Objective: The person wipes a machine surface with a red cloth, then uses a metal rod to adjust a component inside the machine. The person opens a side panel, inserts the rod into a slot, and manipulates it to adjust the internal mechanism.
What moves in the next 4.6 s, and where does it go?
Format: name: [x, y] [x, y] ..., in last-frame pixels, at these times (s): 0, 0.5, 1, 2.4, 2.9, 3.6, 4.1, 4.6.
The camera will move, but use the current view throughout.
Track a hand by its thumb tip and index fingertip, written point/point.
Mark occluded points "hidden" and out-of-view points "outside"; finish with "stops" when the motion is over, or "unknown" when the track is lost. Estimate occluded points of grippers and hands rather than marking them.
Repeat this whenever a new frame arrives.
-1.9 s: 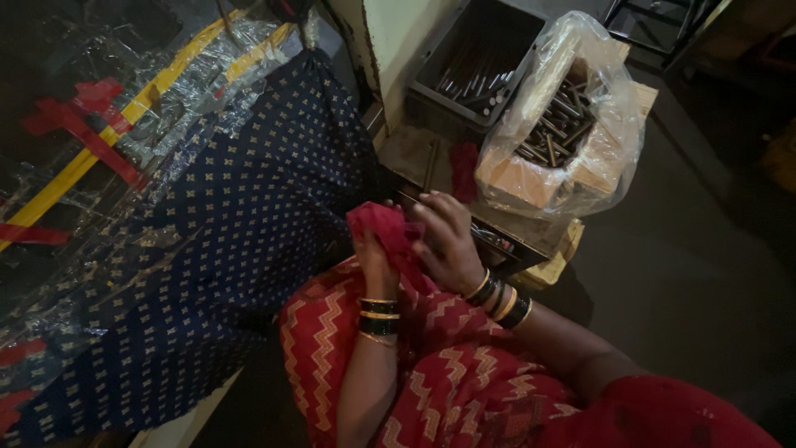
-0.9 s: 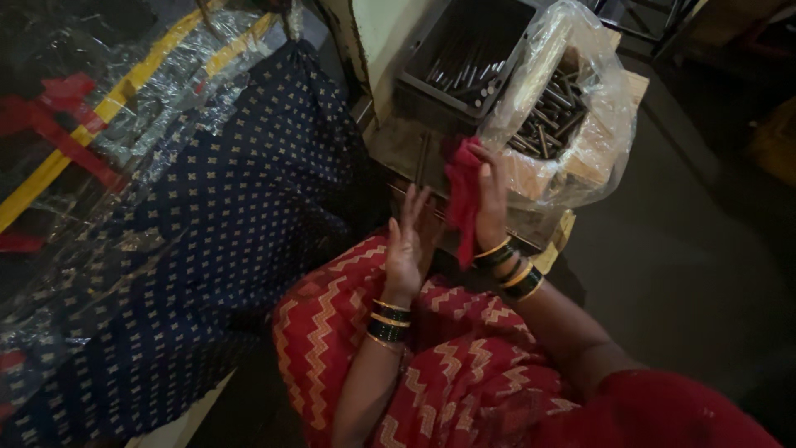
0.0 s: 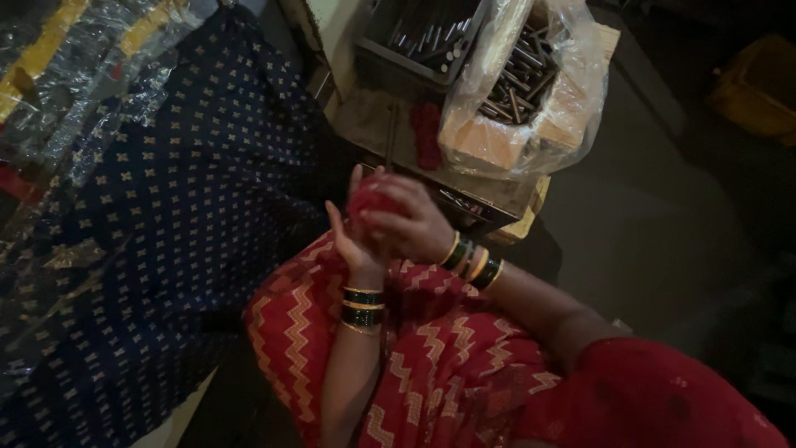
red wiping cloth: [376, 203] [428, 163] [521, 110] [523, 118] stops
left hand: [322, 202]/[358, 165] [340, 206]/[395, 173] [341, 203]/[394, 182] [335, 185]/[365, 175] [336, 182]/[359, 173] [336, 178]/[360, 168] [338, 195]/[362, 185] [329, 194]/[351, 184]
right hand: [375, 225]/[368, 210] [436, 175]/[433, 162] [504, 121]/[519, 95] [439, 149]/[439, 136] [417, 159]/[418, 148] [253, 24]/outside outside outside

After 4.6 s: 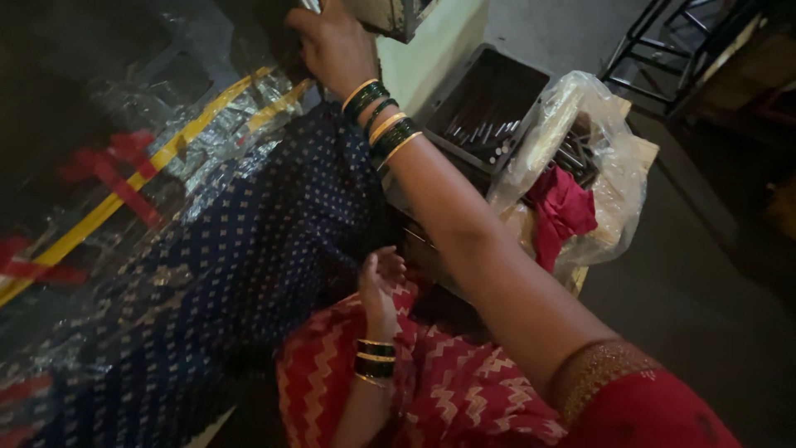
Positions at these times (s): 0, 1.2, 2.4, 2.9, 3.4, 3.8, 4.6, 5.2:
left hand: [370, 253]/[392, 247] [225, 153]/[201, 129] [232, 156]/[205, 125] stops
right hand: [306, 37]/[294, 23] [292, 48]/[280, 40] [296, 51]/[282, 40] [297, 49]/[277, 34] [295, 51]/[277, 34] [295, 51]/[277, 34] [297, 53]/[282, 37] [297, 47]/[284, 38]

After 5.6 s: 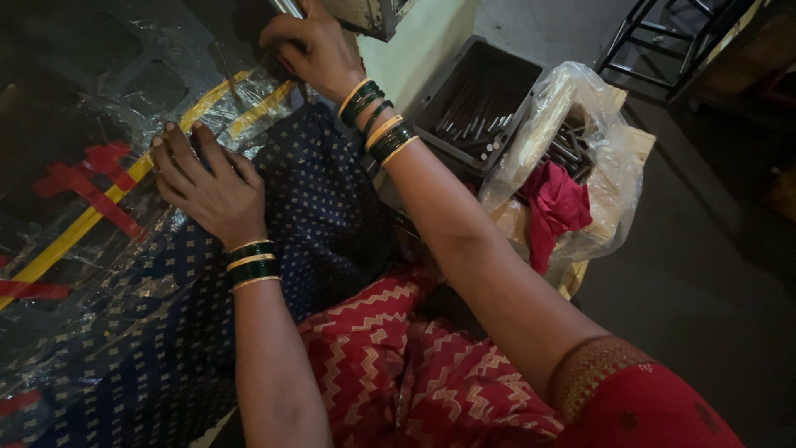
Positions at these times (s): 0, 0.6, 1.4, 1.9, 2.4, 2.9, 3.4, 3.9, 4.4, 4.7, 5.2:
left hand: [223, 158]/[197, 129] [228, 152]/[201, 125] [234, 155]/[205, 128] [235, 151]/[205, 124] [238, 150]/[208, 123] [240, 151]/[210, 124] [239, 150]/[209, 123] [242, 150]/[210, 122] [242, 150]/[212, 123] [241, 151]/[212, 123] [237, 150]/[205, 121]

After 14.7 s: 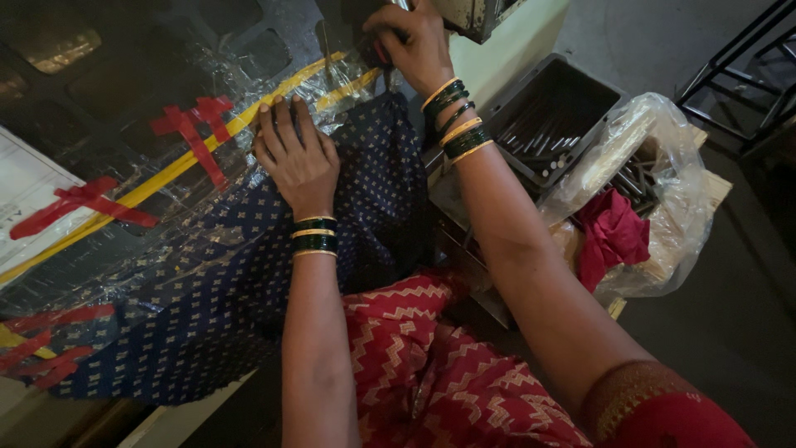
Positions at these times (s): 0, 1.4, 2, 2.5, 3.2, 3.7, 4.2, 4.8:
left hand: [315, 130]/[294, 97] [313, 130]/[293, 97] [316, 130]/[294, 97] [318, 130]/[295, 98] [315, 128]/[294, 95] [314, 131]/[296, 100] [367, 182]/[363, 160] [422, 200]/[422, 192]

